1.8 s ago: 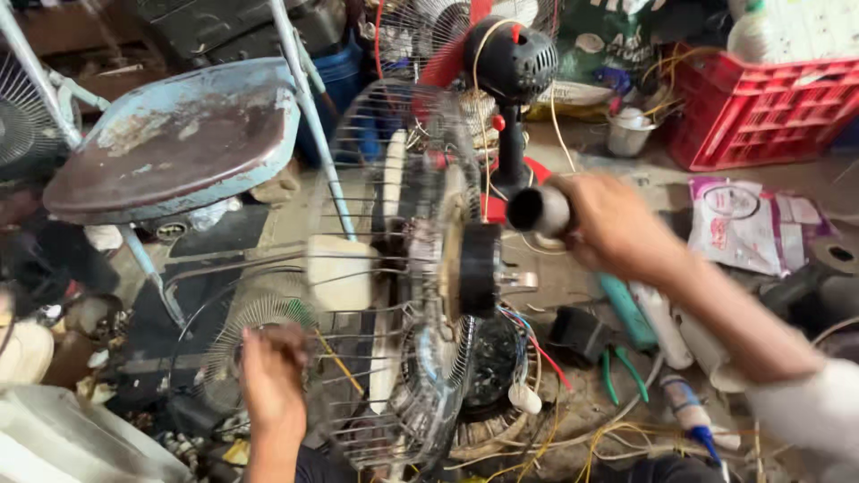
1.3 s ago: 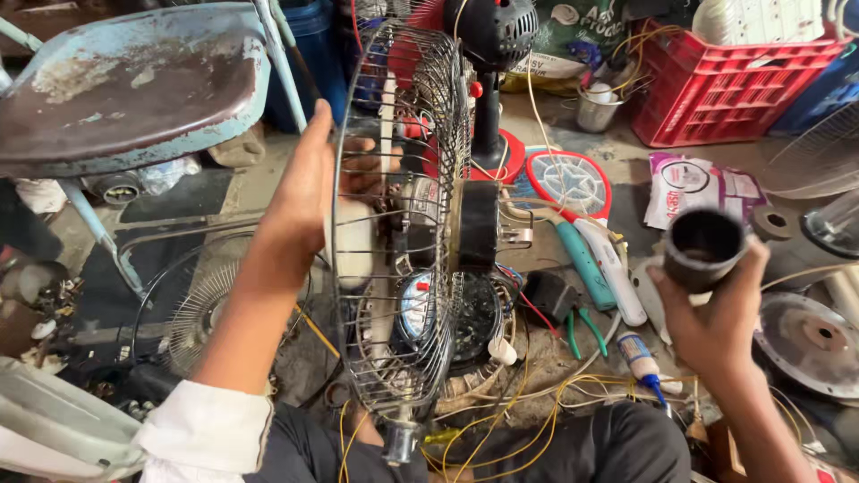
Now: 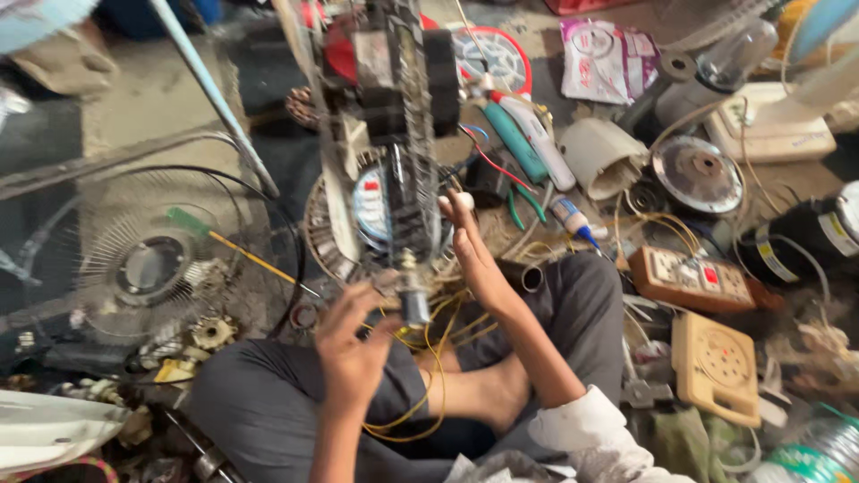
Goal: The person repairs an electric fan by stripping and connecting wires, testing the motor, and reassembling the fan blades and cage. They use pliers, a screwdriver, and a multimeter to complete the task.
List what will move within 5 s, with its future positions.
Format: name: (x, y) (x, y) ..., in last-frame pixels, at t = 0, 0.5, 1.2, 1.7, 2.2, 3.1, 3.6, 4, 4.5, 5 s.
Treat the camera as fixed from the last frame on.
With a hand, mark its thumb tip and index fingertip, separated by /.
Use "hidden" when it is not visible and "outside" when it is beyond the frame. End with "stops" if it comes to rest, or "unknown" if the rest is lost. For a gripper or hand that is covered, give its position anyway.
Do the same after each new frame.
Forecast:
black table fan with wire cage: (383, 121) (436, 83) (413, 114) (413, 111) (398, 122) stops
small white capacitor: (462, 203) hidden hidden hidden hidden (562, 236) (565, 236) (607, 285) (538, 241) (538, 241)
four-bladed metal fan propeller: (322, 107) (377, 85) (363, 121) (381, 120) (380, 136) stops
left hand: (404, 316)/(388, 286) (525, 250)/(503, 235) (530, 279)/(492, 259) (557, 322)/(531, 289) (544, 217)/(541, 215) (545, 210)/(542, 211) (539, 163)/(545, 150) (525, 128)/(539, 122) (528, 174)/(531, 149) (414, 354)/(419, 348)
right hand: (450, 246)/(450, 205) (500, 187)/(459, 166) (476, 255)/(471, 238) (541, 215)/(537, 206) (566, 189)/(570, 180) (565, 196)/(558, 191) (568, 199)/(567, 197) (619, 233)/(617, 246) (573, 234)/(580, 218) (552, 267)/(552, 251)

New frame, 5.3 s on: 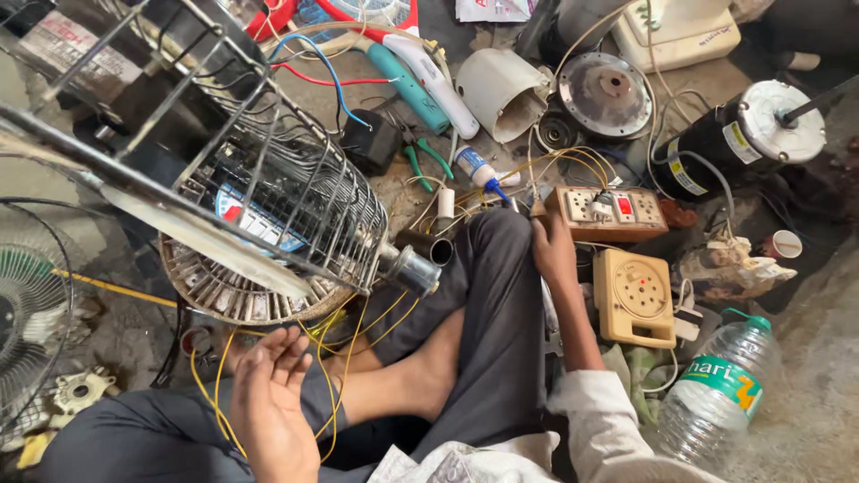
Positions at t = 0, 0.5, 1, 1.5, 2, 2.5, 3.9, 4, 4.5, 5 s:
long yellow screwdriver with green handle: (101, 283) (101, 283) (101, 283) (101, 283) (88, 264) (77, 256) (146, 284) (75, 397) (495, 319) (423, 285)
thin black fan guard ring: (47, 302) (47, 302) (47, 302) (47, 302) (47, 302) (47, 302) outside outside outside outside
yellow test lead wires: (302, 356) (302, 356) (315, 350) (261, 374) (322, 364) (322, 341) stops
left hand: (260, 355)/(276, 337) (239, 415)/(268, 390) (343, 449)/(369, 441) (242, 364)/(258, 351) (171, 268)/(169, 269) (152, 254)/(146, 260) (204, 359)/(235, 322) (180, 350)/(230, 319) (270, 342)/(288, 302) (277, 195)/(330, 172)
right hand: (537, 219)/(543, 212) (558, 266)/(555, 250) (356, 284)/(353, 277) (340, 309)/(340, 291) (408, 288)/(392, 277) (411, 296)/(395, 277) outside (71, 280)/(70, 178) (719, 426)/(693, 383) (677, 456)/(649, 375)

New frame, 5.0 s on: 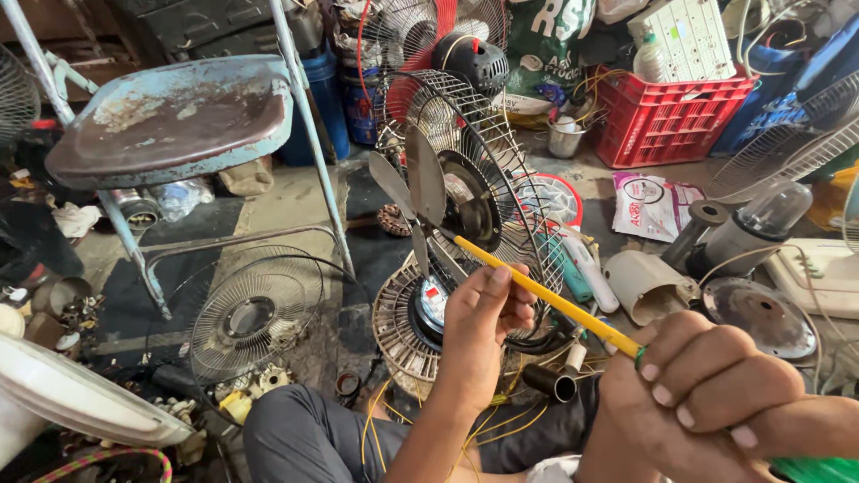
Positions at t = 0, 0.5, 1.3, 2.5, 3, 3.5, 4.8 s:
long yellow screwdriver with green handle: (584, 318) (571, 320) (577, 324) (616, 243) (600, 205) (547, 226) (470, 195)
four-bladed metal fan propeller: (423, 219) (423, 219) (423, 219) (428, 200) (428, 217) (429, 215) (438, 224)
left hand: (500, 271)/(526, 273) (496, 272)/(522, 273) (499, 275)/(521, 277) (400, 177)/(426, 185) (400, 188)/(428, 191) (400, 193)/(427, 192) (438, 233)/(445, 224)
right hand: (750, 463)/(738, 427) outside/(727, 429) outside/(739, 446) outside/(766, 138) outside/(804, 126) outside/(799, 161) (660, 307)/(636, 261)

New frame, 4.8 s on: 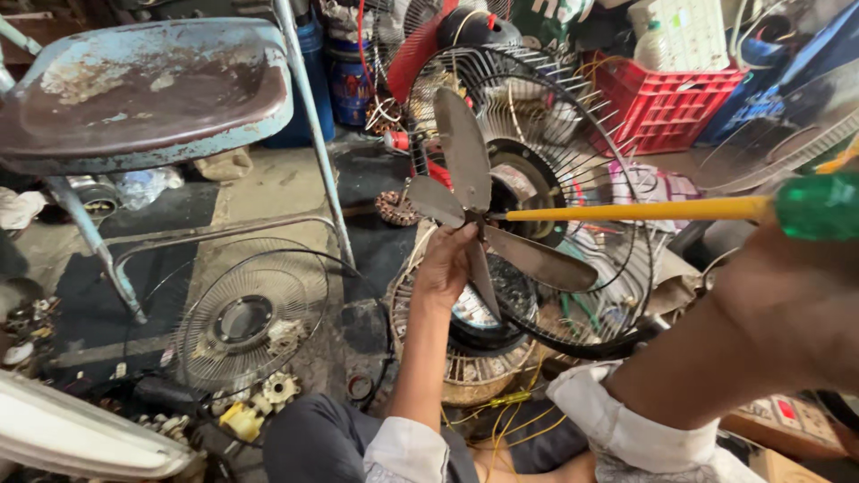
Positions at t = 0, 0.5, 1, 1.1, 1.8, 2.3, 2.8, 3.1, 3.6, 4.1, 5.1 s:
long yellow screwdriver with green handle: (671, 211) (673, 265) (616, 363) (605, 422) (537, 398) (524, 399) (527, 393) stops
four-bladed metal fan propeller: (476, 219) (437, 242) (311, 288) (311, 306) (310, 404) (312, 405) (301, 323) (296, 309) (232, 325) stops
thin black fan guard ring: (268, 335) (268, 335) (268, 335) (268, 335) (268, 335) (268, 335) (268, 335) (268, 335) (268, 335) (288, 337) (224, 323)
left hand: (471, 228)/(476, 218) (435, 247)/(444, 230) (306, 304)/(309, 296) (295, 310)/(311, 306) (358, 382)/(362, 418) (358, 399)/(363, 434) (294, 350)/(309, 355) (298, 316)/(300, 314) (267, 333)/(265, 341) (261, 429)/(259, 452) (217, 359)/(232, 388)
right hand: outside/(854, 290) (854, 481)/(827, 424) outside outside outside outside outside/(486, 467) (504, 475)/(494, 457) (507, 476)/(489, 457) (496, 476)/(485, 458) outside/(479, 461)

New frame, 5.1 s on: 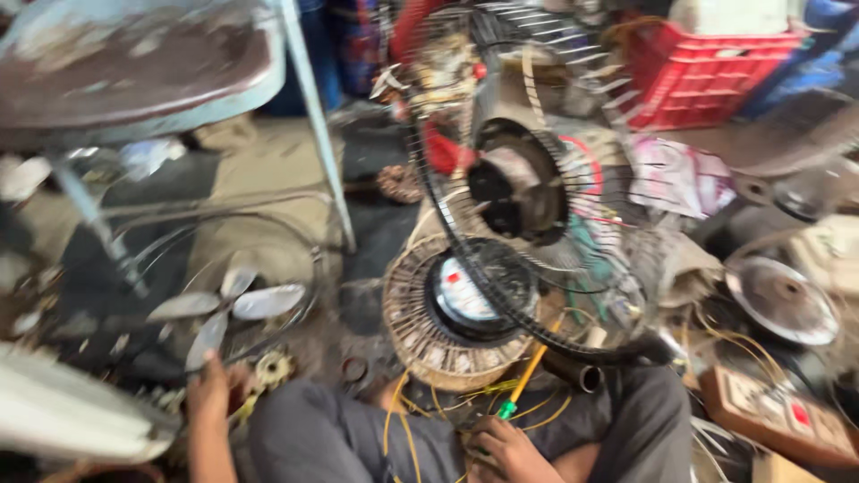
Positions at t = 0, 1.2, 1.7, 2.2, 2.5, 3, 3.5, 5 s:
black table fan with wire cage: (523, 201) (489, 204) (490, 214) (485, 211) (485, 214) (482, 210) (484, 215) (625, 102)
long yellow screwdriver with green handle: (525, 378) (519, 396) stops
left hand: (212, 334)/(230, 362) (414, 293)/(379, 280) (424, 321)/(381, 311) (425, 329)/(394, 317) (427, 332)/(393, 318) (425, 332)/(406, 291) (391, 330)/(406, 323) (449, 79)/(482, 40)
right hand: (478, 472)/(470, 445) (561, 221)/(556, 212) (526, 236)/(542, 231) (525, 231)/(547, 231) (538, 203)/(545, 236) (536, 199)/(531, 227) (559, 236)/(550, 235) (798, 57)/(796, 64)

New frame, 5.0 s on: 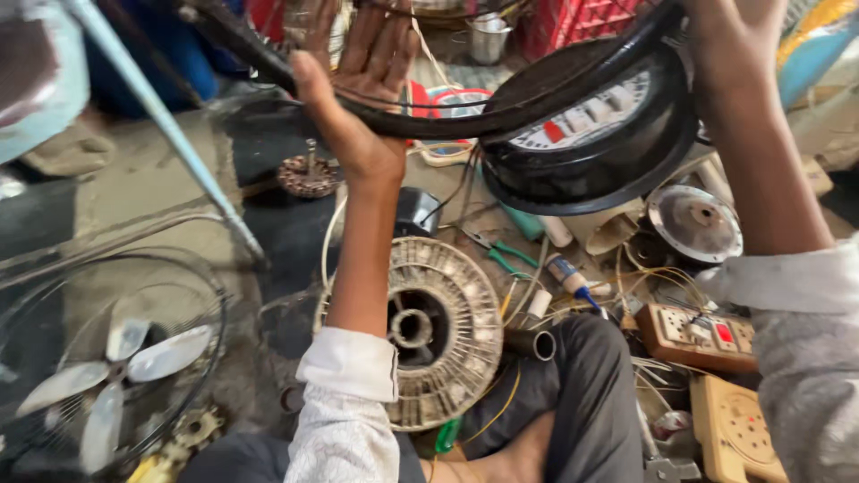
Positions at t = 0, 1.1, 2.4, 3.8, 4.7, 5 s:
black table fan with wire cage: (510, 60) (385, 317) (360, 318) (393, 315) stops
small oil bottle with blue nozzle: (570, 279) (570, 279) (569, 279) (428, 218) (425, 221) (423, 226)
left hand: (293, 63)/(327, 3) (253, 369)/(283, 351) (251, 385)/(271, 371) (364, 320)/(344, 273) stops
right hand: outside (494, 386)/(502, 372) (574, 289)/(588, 282) (432, 219)/(462, 178) (432, 224)/(460, 179) (425, 226)/(456, 182)

